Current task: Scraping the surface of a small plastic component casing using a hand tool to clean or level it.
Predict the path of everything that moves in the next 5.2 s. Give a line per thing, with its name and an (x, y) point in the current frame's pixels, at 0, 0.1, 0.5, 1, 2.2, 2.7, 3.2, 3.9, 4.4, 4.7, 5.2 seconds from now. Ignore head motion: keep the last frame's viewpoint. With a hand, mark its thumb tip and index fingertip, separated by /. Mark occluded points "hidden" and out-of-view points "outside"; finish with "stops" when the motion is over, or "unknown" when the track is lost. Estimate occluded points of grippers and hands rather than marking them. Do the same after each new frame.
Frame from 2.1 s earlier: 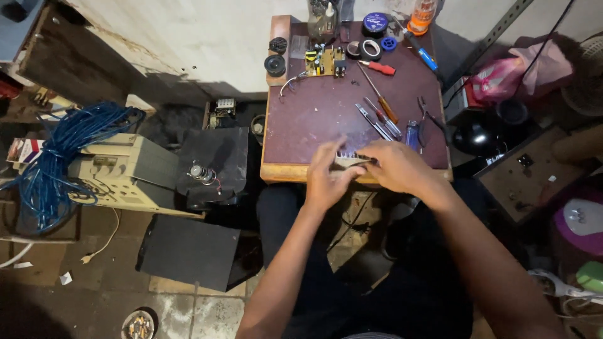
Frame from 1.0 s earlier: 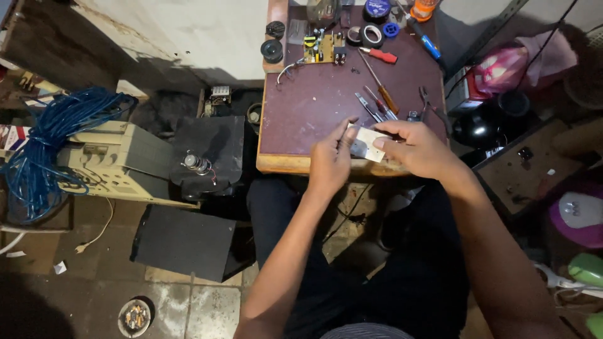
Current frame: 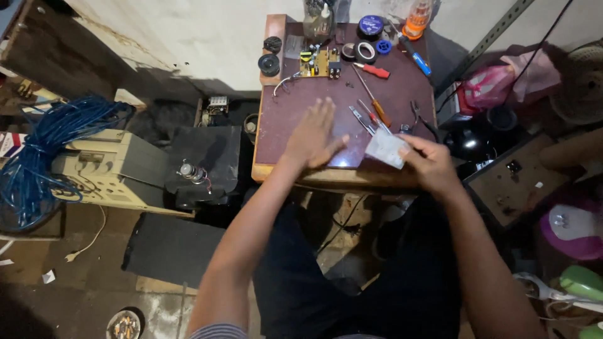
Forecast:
small white rectangular casing: (387, 149) (393, 145) (394, 136) (386, 129) (354, 137) (343, 142) (327, 135) stops
slim silver utility knife: (362, 121) (362, 121) (362, 121) (362, 121) (362, 121) (362, 121) (362, 121) (354, 118) (335, 123) hidden hidden
left hand: (353, 140)/(334, 108) (360, 174)/(354, 141) (351, 129)/(322, 103) (358, 181)/(359, 165) (331, 131)/(340, 117) (324, 138)/(328, 120) (314, 139)/(313, 124) (328, 154)/(315, 127) (327, 151)/(314, 130) stops
right hand: (399, 148)/(397, 133) (406, 145)/(405, 132) (405, 138)/(404, 123) (399, 131)/(397, 117) (374, 127)/(361, 115) (366, 137)/(354, 128) (375, 119)/(372, 102) (362, 133)/(365, 125) (352, 144)/(341, 131) (348, 152)/(336, 142) (348, 144)/(336, 137)

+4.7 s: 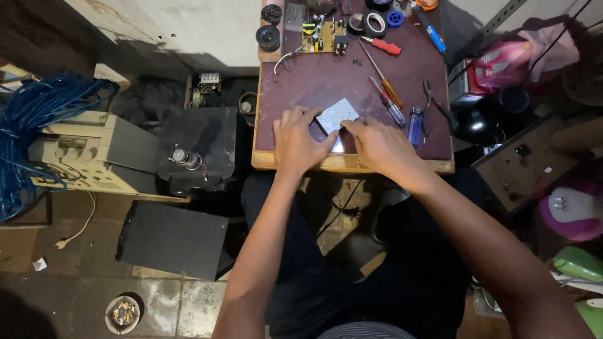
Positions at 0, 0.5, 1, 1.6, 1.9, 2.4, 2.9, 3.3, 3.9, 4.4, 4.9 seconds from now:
right hand: (357, 138)/(344, 126) (357, 129)/(343, 120) (355, 122)/(343, 115) (354, 120)/(340, 109) (358, 119)/(342, 111) (357, 119)/(344, 111) (355, 119)/(343, 110) (352, 117)/(341, 110) (363, 113)/(355, 105) (351, 118)/(352, 118) (350, 121)/(350, 118)

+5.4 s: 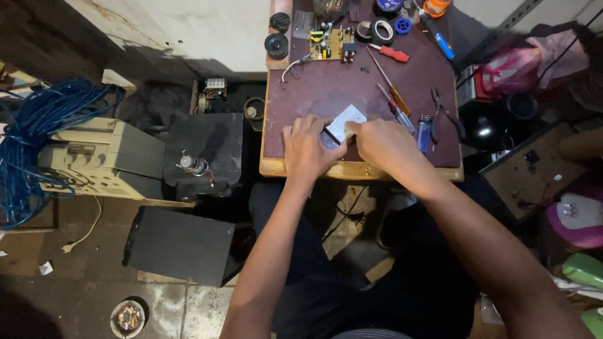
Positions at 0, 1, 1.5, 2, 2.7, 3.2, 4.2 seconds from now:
small white rectangular casing: (345, 123) (345, 123) (345, 122) (346, 122) (345, 122) (349, 127) (357, 134)
left hand: (348, 145)/(331, 123) (348, 144)/(331, 122) (348, 144)/(330, 122) (348, 144)/(330, 122) (347, 145)/(330, 122) (354, 154)/(333, 130) (351, 164)/(345, 117)
right hand: (361, 137)/(365, 135) (362, 139)/(360, 141) (356, 132)/(355, 130) (362, 141)/(353, 137) (365, 140)/(351, 134) (365, 140)/(351, 128) (374, 148)/(358, 137)

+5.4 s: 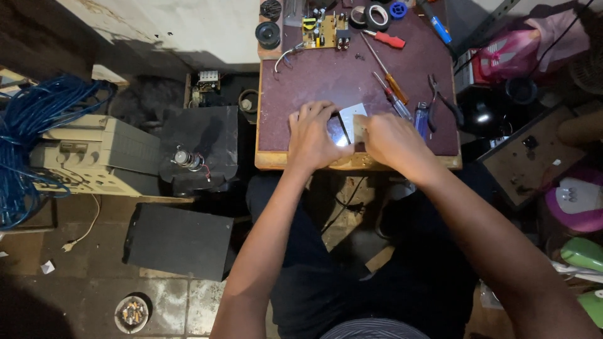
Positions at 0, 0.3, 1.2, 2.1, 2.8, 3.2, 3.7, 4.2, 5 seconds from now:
right hand: (367, 134)/(363, 132) (369, 134)/(359, 125) (377, 132)/(365, 123) (369, 125)/(362, 123) (372, 134)/(372, 135) (371, 125)/(371, 130) (376, 131)/(371, 133) (379, 126)/(369, 126) (373, 129)/(370, 132)

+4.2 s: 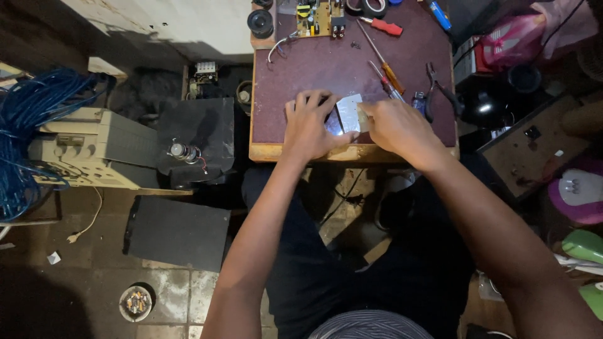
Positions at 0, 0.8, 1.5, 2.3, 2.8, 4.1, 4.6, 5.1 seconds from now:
right hand: (373, 117)/(363, 117) (367, 120)/(365, 123) (364, 119)/(357, 115) (365, 120)/(365, 122) (368, 119)/(365, 120) (369, 130)/(370, 139) (369, 133)/(363, 134) (375, 144)/(364, 134)

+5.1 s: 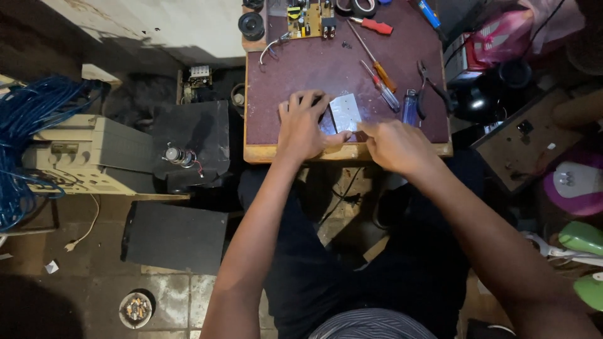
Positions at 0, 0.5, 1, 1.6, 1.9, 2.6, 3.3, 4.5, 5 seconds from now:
small white rectangular casing: (345, 113) (345, 113) (345, 112) (344, 113) (344, 113) (342, 112) (343, 114) (348, 142) (403, 151)
left hand: (347, 137)/(332, 100) (346, 137)/(332, 101) (345, 136)/(332, 98) (345, 137)/(332, 99) (345, 136)/(332, 100) (345, 136)/(330, 100) (345, 136)/(332, 100) (355, 165)/(335, 131) (407, 177)/(388, 126)
right hand: (368, 142)/(357, 133) (364, 138)/(359, 135) (363, 137)/(348, 122) (360, 133)/(349, 128) (358, 135)/(355, 134) (355, 115)/(350, 116) (358, 119)/(355, 122) (368, 109)/(369, 104) unknown

